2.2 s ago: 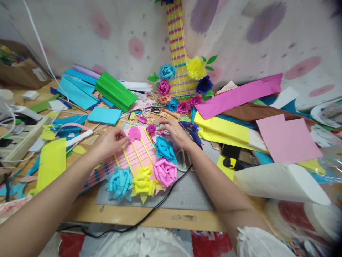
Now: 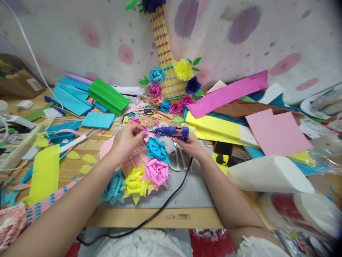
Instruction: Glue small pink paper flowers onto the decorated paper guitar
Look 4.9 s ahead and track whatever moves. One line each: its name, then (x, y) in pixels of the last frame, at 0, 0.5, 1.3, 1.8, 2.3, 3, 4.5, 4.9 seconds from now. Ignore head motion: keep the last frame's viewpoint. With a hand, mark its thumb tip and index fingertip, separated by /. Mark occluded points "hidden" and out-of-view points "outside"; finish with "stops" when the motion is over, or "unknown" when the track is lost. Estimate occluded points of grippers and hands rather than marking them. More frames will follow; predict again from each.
blue hot glue gun: (173, 132) (173, 132) (173, 131) (182, 127) (181, 126) (182, 129) stops
left hand: (145, 132)/(144, 134) (146, 133)/(145, 134) (148, 134)/(148, 135) (143, 129)/(143, 132) (141, 132)/(138, 126) unknown
right hand: (171, 139)/(169, 137) (171, 139)/(170, 137) (171, 138)/(172, 138) (178, 130)/(182, 133) (180, 128)/(190, 119) (147, 131)/(147, 132) (148, 134)/(149, 134) (148, 133)/(148, 133)

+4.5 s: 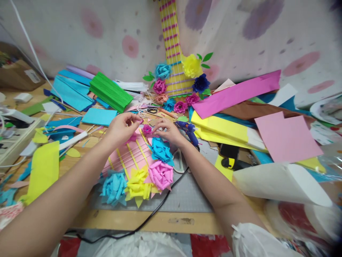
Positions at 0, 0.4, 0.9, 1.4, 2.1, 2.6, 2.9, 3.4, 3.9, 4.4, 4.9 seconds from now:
left hand: (140, 122)/(142, 122) (140, 124)/(141, 123) (145, 129)/(141, 122) (143, 127)/(140, 122) (140, 127)/(140, 122) stops

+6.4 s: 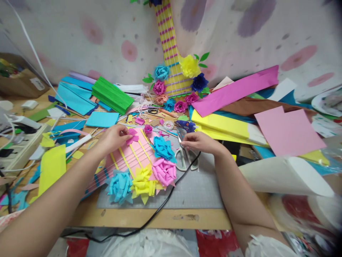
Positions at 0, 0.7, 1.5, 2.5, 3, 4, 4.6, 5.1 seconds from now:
blue hot glue gun: (187, 126) (187, 128) (182, 127) (176, 130) (180, 126) (189, 125) (182, 132) (174, 139)
small pink paper petal: (131, 135) (129, 133) (148, 128) (153, 132) (156, 132) (144, 120) (154, 122) (154, 120)
left hand: (133, 136)/(128, 138) (127, 135)/(125, 132) (149, 128)/(147, 130) (151, 131)/(150, 131) (154, 133)/(153, 133) (142, 119)/(141, 105) (152, 121)/(161, 97) (151, 122)/(162, 101)
right hand: (180, 144)/(185, 148) (184, 136)/(189, 135) (179, 134)/(178, 134) (173, 137)/(170, 136) (177, 132)/(175, 131) (185, 129)/(191, 121) (163, 117)/(166, 109) (157, 120)/(156, 113)

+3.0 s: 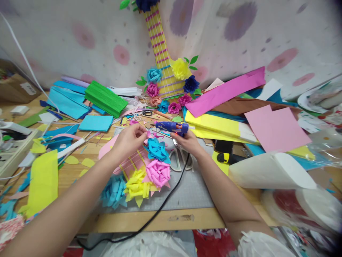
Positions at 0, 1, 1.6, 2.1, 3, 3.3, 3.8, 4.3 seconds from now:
blue hot glue gun: (173, 127) (182, 126) (175, 133) (168, 140) hidden hidden hidden hidden
small pink paper petal: (149, 134) (137, 122) (147, 124) (148, 122) (149, 125) (146, 128) hidden hidden
left hand: (147, 135)/(146, 135) (135, 122)/(134, 108) (146, 123)/(153, 99) (144, 124)/(154, 103) (141, 118)/(141, 97) (127, 120)/(122, 102) (124, 124)/(119, 107) (124, 124)/(120, 108)
right hand: (170, 133)/(169, 133) (179, 130)/(185, 122) (156, 119)/(158, 111) (150, 122)/(148, 115) (151, 125)/(150, 126) (148, 128)/(146, 128) (147, 129)/(145, 129) (145, 130)/(145, 130)

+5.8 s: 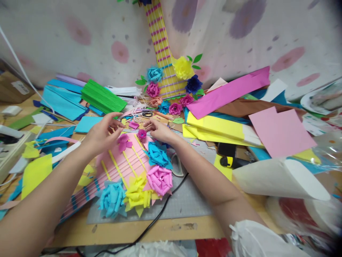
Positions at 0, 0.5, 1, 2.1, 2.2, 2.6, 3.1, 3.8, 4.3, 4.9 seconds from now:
blue hot glue gun: hidden hidden hidden hidden hidden hidden (168, 140) (169, 137) (187, 137) (191, 138)
left hand: (126, 129)/(123, 115) (142, 121)/(141, 120) (145, 122)/(144, 123) (145, 122)/(144, 124) (145, 122)/(144, 125) (145, 122)/(143, 124) (133, 121)/(132, 120) (126, 126)/(124, 125) (109, 124)/(112, 126) (130, 119)/(129, 128)
right hand: (154, 136)/(144, 128) (156, 138)/(147, 129) (157, 140)/(149, 130) (157, 140)/(151, 131) (157, 140)/(150, 131) (157, 141)/(150, 131) (170, 137)/(165, 131) (175, 146)/(173, 136) (185, 144)/(185, 137) (189, 144)/(189, 139)

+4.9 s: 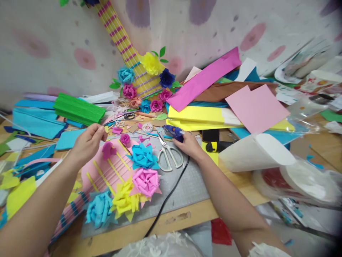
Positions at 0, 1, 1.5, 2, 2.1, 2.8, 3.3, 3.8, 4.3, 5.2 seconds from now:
blue hot glue gun: (174, 133) (173, 133) (173, 133) (173, 133) (173, 133) (173, 133) (173, 133) (173, 132) (178, 130) (157, 144)
small pink paper petal: hidden hidden hidden hidden hidden (108, 151) (108, 146) (105, 147) (114, 142) (130, 144)
left hand: (104, 128)/(105, 137) (113, 126)/(121, 137) (115, 128)/(121, 137) (115, 128)/(120, 133) (114, 128)/(119, 134) (106, 145)/(104, 145) (112, 147)/(106, 149) (105, 143)/(105, 143) (118, 142)/(114, 138) (128, 141)/(128, 142)
right hand: (173, 140)/(173, 135) (140, 145)/(133, 134) (140, 146)/(134, 135) (140, 146)/(134, 135) (140, 146)/(134, 135) (153, 143)/(155, 143) (172, 148)/(183, 152) (168, 139)/(171, 135) (169, 135)/(171, 139) (151, 153)/(150, 145)

